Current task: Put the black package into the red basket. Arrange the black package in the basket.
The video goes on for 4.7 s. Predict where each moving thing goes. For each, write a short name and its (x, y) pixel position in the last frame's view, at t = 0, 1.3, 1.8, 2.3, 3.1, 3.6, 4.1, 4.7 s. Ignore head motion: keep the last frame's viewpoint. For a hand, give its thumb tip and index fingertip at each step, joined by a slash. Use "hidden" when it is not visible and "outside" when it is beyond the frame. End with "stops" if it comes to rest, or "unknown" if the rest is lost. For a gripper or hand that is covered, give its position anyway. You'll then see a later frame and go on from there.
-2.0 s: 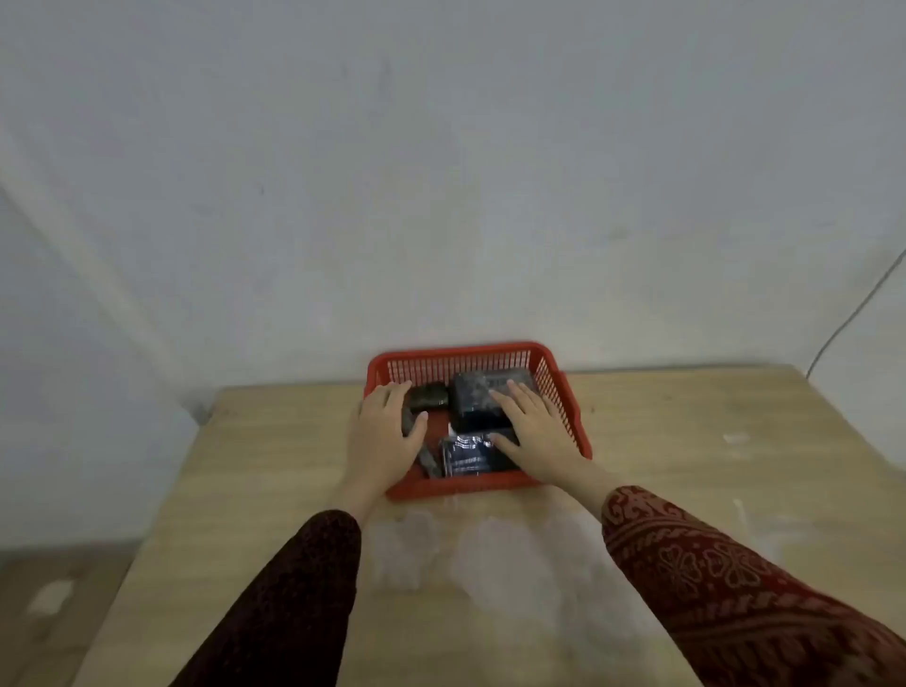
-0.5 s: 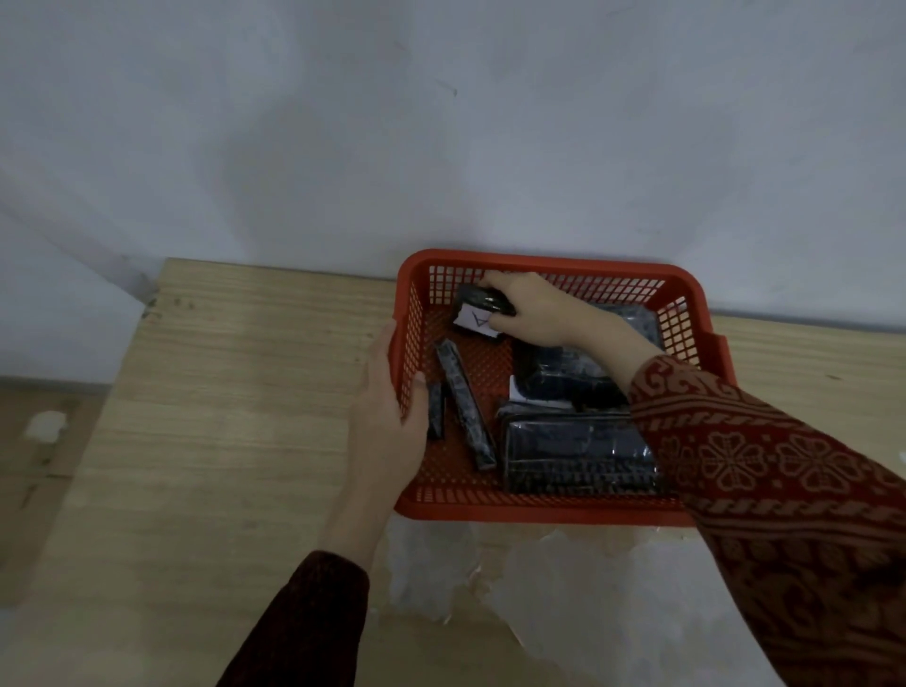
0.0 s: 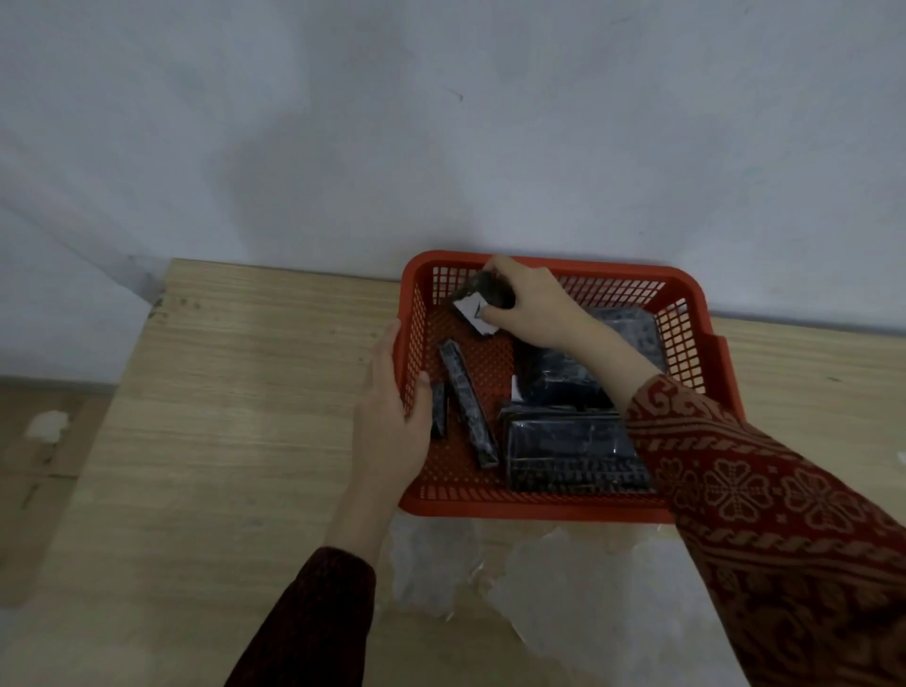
small black package with label A: (480, 305) (466, 326) (448, 322) (456, 324) stops
tiny black package with label A: (437, 411) (437, 411) (437, 411) (437, 411) (437, 411) (437, 411) (437, 411) (449, 390)
long black box package: (583, 452) (583, 452) (583, 452) (593, 461) outside outside outside outside
left hand: (421, 372)/(394, 321) (420, 373)/(393, 321) (419, 373)/(394, 320) (459, 407)/(466, 376) (516, 544)/(516, 486) (506, 532)/(511, 482) (451, 469)/(447, 430) (416, 410)/(395, 357)
right hand: (482, 314)/(482, 285) (469, 344)/(483, 319) (456, 347)/(461, 312) (560, 451)/(565, 397) outside (769, 631)/(779, 621) (492, 455)/(495, 413) (452, 385)/(452, 379)

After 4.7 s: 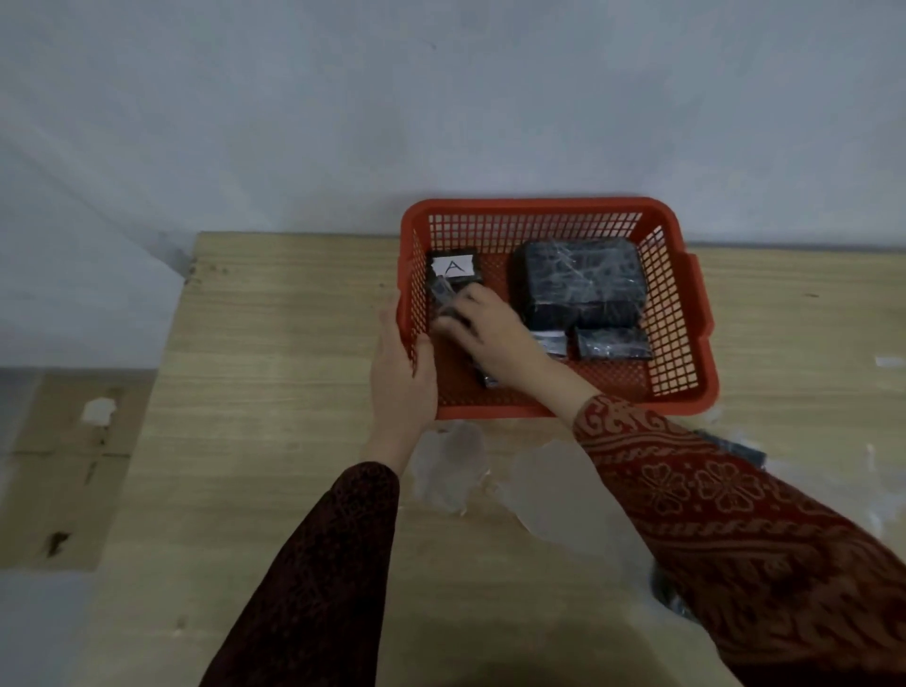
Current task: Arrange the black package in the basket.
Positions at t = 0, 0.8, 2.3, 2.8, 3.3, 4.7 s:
tiny black package with label A: (450, 328) (463, 298) (451, 306) stops
long thin black stick package: (447, 299) (447, 299) (489, 347) (488, 389) stops
short slim black package: (548, 344) (548, 344) (548, 344) (548, 344) (526, 350) (457, 331)
right hand: (449, 313)/(451, 311) (460, 297)/(474, 281) (491, 369)/(497, 351) (490, 399)/(486, 382) (540, 361)/(531, 332) (617, 363)/(608, 320)

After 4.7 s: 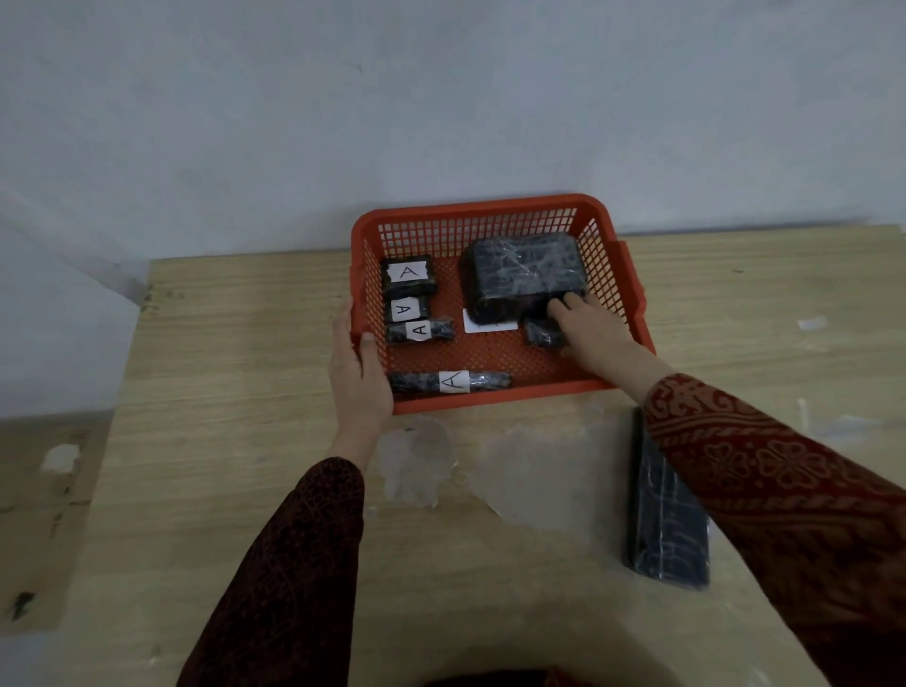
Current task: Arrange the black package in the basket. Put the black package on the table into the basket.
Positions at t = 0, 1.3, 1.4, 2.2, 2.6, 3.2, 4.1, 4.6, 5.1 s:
flat black package with large label A: (546, 331) (420, 359) stops
long black box package: (670, 507) (670, 507) (670, 507) (670, 507) (670, 507) (670, 507) (670, 507) (673, 485) (677, 483)
left hand: (362, 335)/(349, 302) (363, 334)/(349, 299) (364, 335)/(350, 300) (483, 309)/(463, 275) (473, 270)/(458, 261) (476, 272)/(448, 252) (524, 304)/(519, 260) (659, 358)/(665, 321) (643, 493)/(695, 459)
right hand: (567, 348)/(555, 309) (430, 349)/(433, 332) (431, 349)/(434, 332) (566, 311)/(584, 273) (565, 297)/(588, 237) (564, 272)/(589, 228) (551, 298)/(557, 259) (640, 540)/(691, 496) (661, 566)/(692, 518)

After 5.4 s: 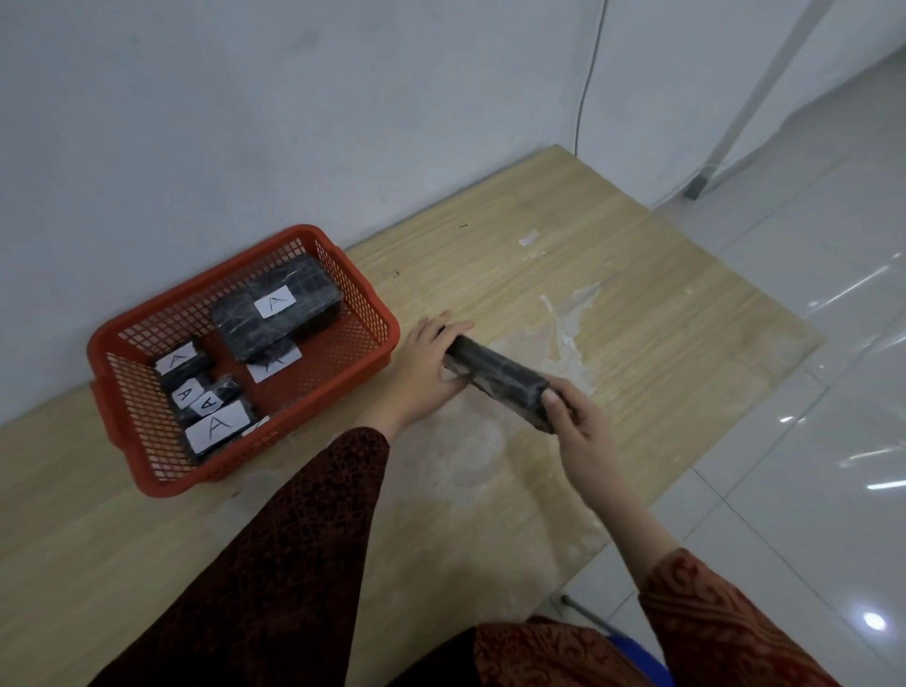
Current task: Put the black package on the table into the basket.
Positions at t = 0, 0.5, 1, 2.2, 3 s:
long black box package: (500, 380) (402, 315) (289, 341) (296, 353) (291, 349)
left hand: (474, 375)/(470, 323) (327, 299)/(302, 284) (259, 363)/(238, 362) (298, 395)/(239, 361) (270, 381)/(263, 382)
right hand: (541, 392)/(523, 378) (465, 283)/(438, 299) (343, 309)/(319, 271) (333, 359)/(326, 308) (310, 375)/(332, 342)

